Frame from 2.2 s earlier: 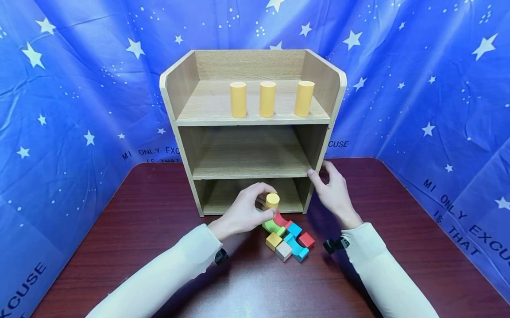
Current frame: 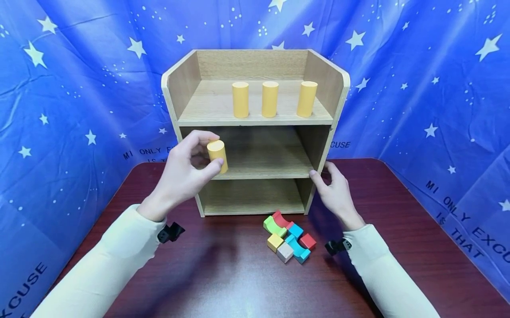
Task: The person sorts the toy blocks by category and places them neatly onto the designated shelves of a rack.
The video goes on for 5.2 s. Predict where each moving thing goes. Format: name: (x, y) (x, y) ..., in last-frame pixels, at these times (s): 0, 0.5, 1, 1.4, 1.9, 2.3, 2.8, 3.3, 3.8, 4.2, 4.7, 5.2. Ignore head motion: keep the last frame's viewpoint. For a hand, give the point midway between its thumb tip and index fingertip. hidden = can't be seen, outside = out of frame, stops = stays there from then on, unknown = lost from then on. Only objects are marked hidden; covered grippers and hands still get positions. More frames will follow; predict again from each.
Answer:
yellow cylinder block: (218, 156) (210, 138) (208, 112) (211, 100) stops
left hand: (222, 151) (215, 131) (211, 103) (213, 90) (214, 89) (214, 90) (213, 89) (209, 88) (205, 101) (211, 121) (227, 152) (243, 175)

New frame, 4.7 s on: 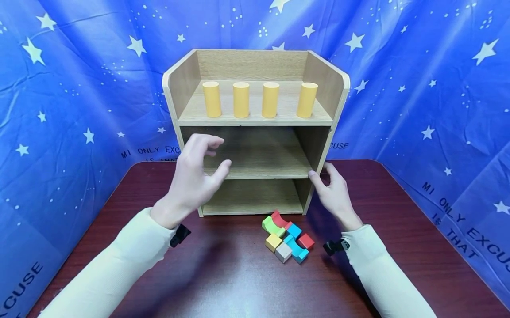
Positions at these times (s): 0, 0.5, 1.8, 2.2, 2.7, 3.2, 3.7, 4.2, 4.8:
left hand: (227, 152) (243, 175) (269, 213) (274, 223) (277, 233) (279, 240) (280, 242) stops

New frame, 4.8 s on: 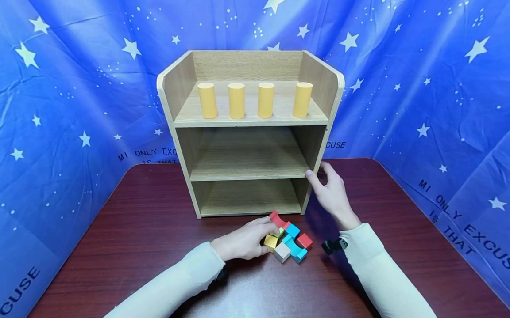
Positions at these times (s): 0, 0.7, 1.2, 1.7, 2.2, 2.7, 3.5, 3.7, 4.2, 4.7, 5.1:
yellow cube block: (270, 243) (268, 243) (268, 243) (267, 242) (265, 233) (269, 212) (279, 181) (282, 176) (284, 167) stops
left hand: (277, 246) (273, 247) (272, 246) (271, 245) (269, 235) (273, 214) (284, 182) (287, 176) (289, 166) stops

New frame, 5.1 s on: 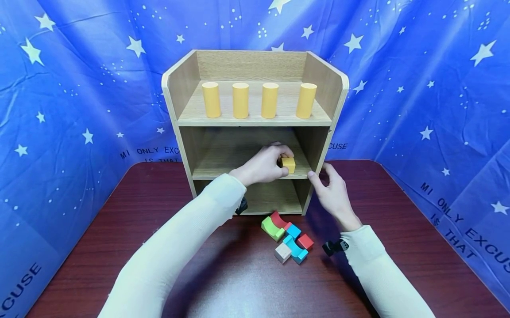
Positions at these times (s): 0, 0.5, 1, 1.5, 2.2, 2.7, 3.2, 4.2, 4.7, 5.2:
left hand: (293, 164) (290, 163) (286, 169) (286, 178) (284, 196) (286, 216) (288, 230) (293, 251) (292, 253) (290, 256)

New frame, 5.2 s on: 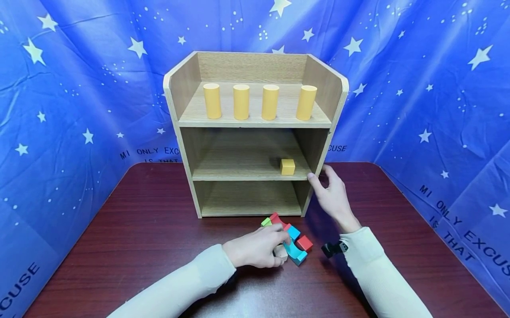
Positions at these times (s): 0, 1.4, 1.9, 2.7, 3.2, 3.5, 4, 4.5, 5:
pale gray cube block: (280, 253) (277, 254) (274, 251) (268, 230) (265, 212) (264, 198) (265, 180) (267, 168) (268, 167)
left hand: (289, 257) (282, 256) (280, 253) (273, 232) (270, 213) (270, 198) (270, 179) (273, 167) (275, 165)

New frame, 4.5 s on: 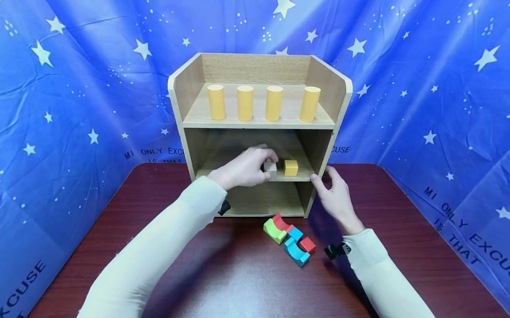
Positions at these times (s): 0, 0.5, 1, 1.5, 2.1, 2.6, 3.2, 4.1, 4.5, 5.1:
left hand: (276, 168) (278, 166) (278, 166) (270, 166) (266, 175) (268, 186) (274, 199) (291, 221) (300, 231) (307, 238)

